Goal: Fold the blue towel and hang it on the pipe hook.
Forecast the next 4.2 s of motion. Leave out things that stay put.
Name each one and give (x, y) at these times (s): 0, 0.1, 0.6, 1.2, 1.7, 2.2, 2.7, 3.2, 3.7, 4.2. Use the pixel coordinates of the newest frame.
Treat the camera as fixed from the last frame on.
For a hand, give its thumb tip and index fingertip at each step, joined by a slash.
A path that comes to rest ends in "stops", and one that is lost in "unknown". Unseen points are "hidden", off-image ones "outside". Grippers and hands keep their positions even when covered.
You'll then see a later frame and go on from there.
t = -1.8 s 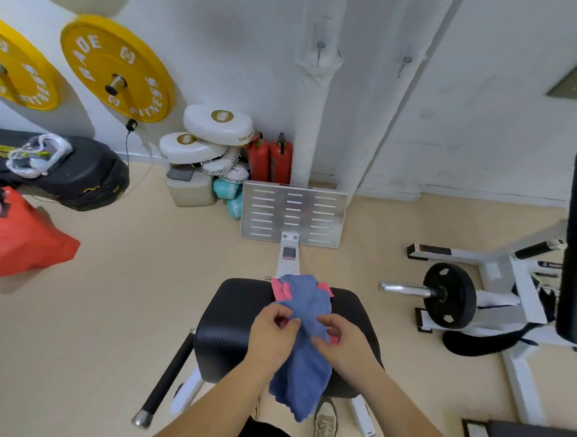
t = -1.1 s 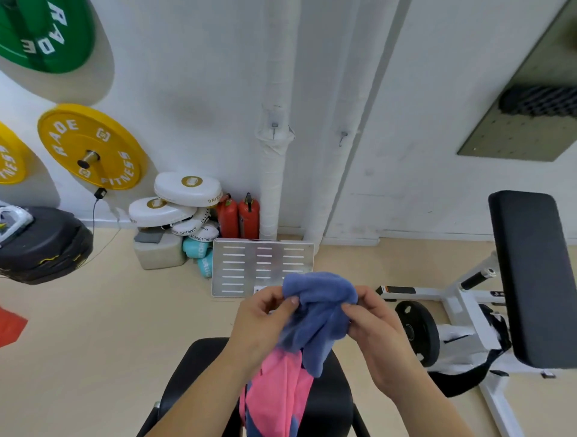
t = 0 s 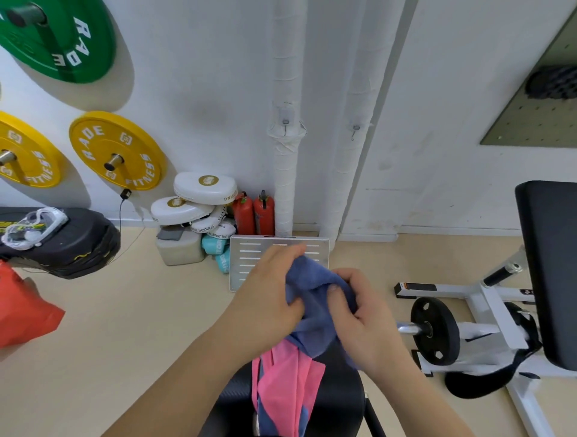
blue towel: (316, 306) (314, 315) (303, 292) (263, 233) (252, 397) outside outside (269, 366) stops
left hand: (299, 297)/(309, 252) (297, 292)/(305, 276) (245, 244)/(252, 249) (189, 199)/(200, 203) (158, 395)/(175, 391) outside (187, 413)/outside (221, 319)/(220, 330) (229, 339)/(231, 338) (229, 335)/(232, 334)
right hand: (332, 292)/(322, 287) (320, 305)/(312, 296) (369, 309)/(354, 309) (354, 229)/(338, 215) (336, 402)/(329, 409) outside (351, 424)/(336, 431) (319, 321)/(312, 326) (308, 334)/(309, 334) (309, 325)/(307, 326)

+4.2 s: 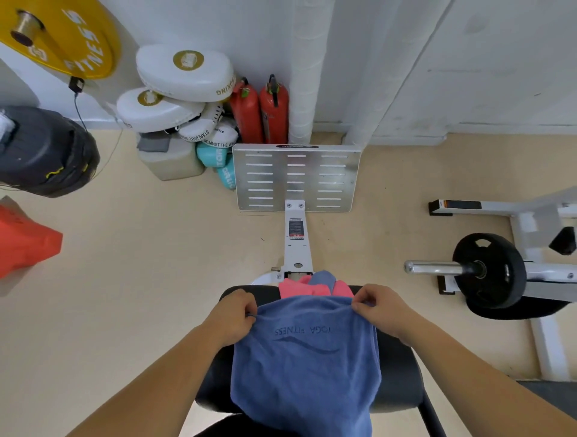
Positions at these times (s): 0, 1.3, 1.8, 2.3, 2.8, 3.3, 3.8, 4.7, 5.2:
blue towel: (307, 360) outside outside (322, 433) outside outside (294, 387) (299, 397) outside

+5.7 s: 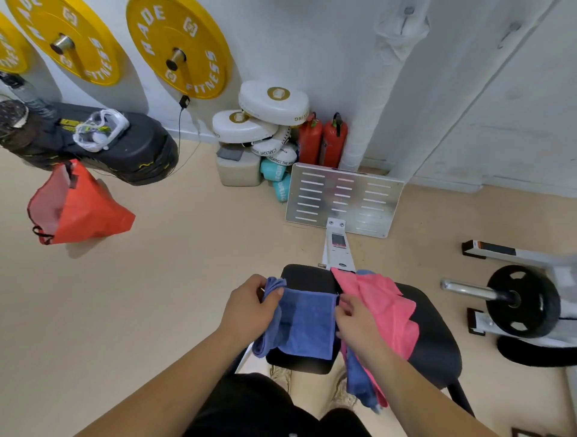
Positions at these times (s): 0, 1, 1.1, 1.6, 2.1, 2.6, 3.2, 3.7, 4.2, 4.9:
blue towel: (298, 323) (305, 320) (304, 318) (301, 313) (324, 315) (319, 318) (335, 372) (284, 390) outside outside
left hand: (275, 286)/(269, 294) (289, 316)/(275, 309) (292, 318)/(282, 309) (289, 306)/(284, 291) (320, 328)/(322, 298) (325, 329)/(308, 315) (314, 387)/(330, 349) (221, 421)/(230, 358) outside outside
right hand: (339, 310)/(334, 303) (314, 336)/(315, 302) (310, 341)/(314, 302) (302, 332)/(308, 298) (344, 317)/(336, 295) (329, 321)/(329, 301) (351, 392)/(349, 361) (326, 390)/(344, 353) (35, 137)/(9, 99) outside

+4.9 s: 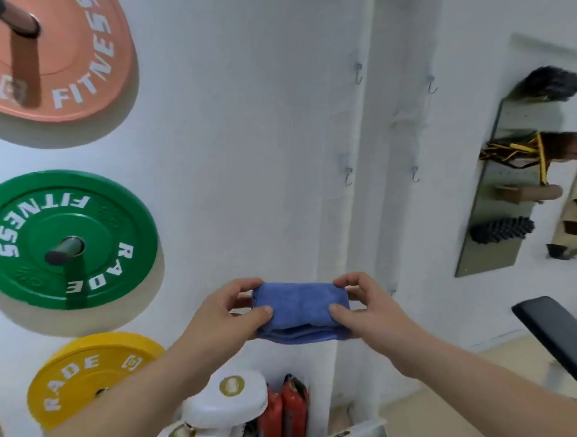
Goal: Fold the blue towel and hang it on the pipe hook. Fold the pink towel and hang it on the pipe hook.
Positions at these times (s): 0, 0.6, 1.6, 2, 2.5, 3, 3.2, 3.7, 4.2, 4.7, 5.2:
blue towel: (300, 312) (326, 152) (361, 77) (363, 81) (364, 87) (363, 80) (361, 81) hidden hidden hidden hidden
left hand: (269, 310)/(266, 284) (310, 149)/(310, 133) (348, 72)/(351, 72) (350, 76)/(362, 65) (347, 82)/(359, 72) (340, 73)/(343, 61) (337, 89)/(341, 83) (331, 219)/(336, 215) (339, 432)/(350, 429) outside outside
right hand: (331, 306)/(334, 285) (344, 150)/(349, 143) (376, 69)/(374, 80) (372, 66)/(367, 65) (373, 68)/(369, 84) (392, 59)/(391, 57) (386, 70)/(385, 63) (344, 221)/(345, 228) outside outside outside

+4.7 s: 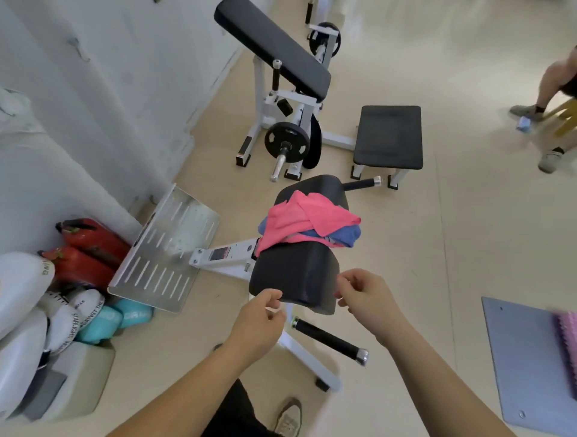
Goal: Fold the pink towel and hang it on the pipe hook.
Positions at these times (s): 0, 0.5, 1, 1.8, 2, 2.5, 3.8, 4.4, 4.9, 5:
pink towel: (307, 219) (307, 219) (302, 213) (359, 243) (394, 267) (462, 271) (387, 224) (391, 234) (335, 229) (325, 231)
left hand: (281, 309)/(283, 291) (306, 246)/(302, 237) (314, 233)/(312, 227) (385, 256)/(387, 249) (398, 296)/(406, 285) (471, 278)/(467, 310) (437, 281)/(444, 270) (424, 282)/(430, 271) (306, 262)/(310, 258) (287, 261)/(291, 261)
right hand: (344, 283)/(339, 293) (341, 231)/(342, 235) (333, 225)/(333, 218) (399, 228)/(415, 237) (443, 244)/(453, 255) (488, 163)/(486, 178) (426, 172)/(433, 179) (419, 187)/(426, 192) (324, 172)/(326, 178) (305, 174)/(307, 181)

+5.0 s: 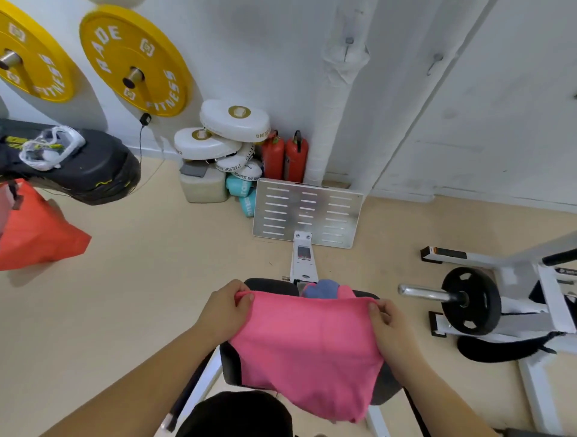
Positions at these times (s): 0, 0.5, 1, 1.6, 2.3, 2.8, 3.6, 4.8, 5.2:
pink towel: (308, 350) (305, 334) (305, 332) (309, 328) (345, 374) (417, 394) (344, 278) (300, 344) (297, 328)
left hand: (248, 295)/(249, 299) (250, 291)/(254, 296) (256, 296)/(263, 293) (263, 289)/(266, 288) (276, 341)/(265, 338) (305, 374)/(299, 386) (266, 236)/(270, 223) (231, 341)/(233, 342) (238, 301)/(241, 301)
right hand: (371, 304)/(363, 309) (348, 302)/(346, 306) (344, 298)/(341, 301) (353, 292)/(350, 289) (418, 336)/(414, 331) (543, 363)/(542, 370) (444, 271)/(439, 263) (366, 357)/(361, 357) (350, 303)/(345, 302)

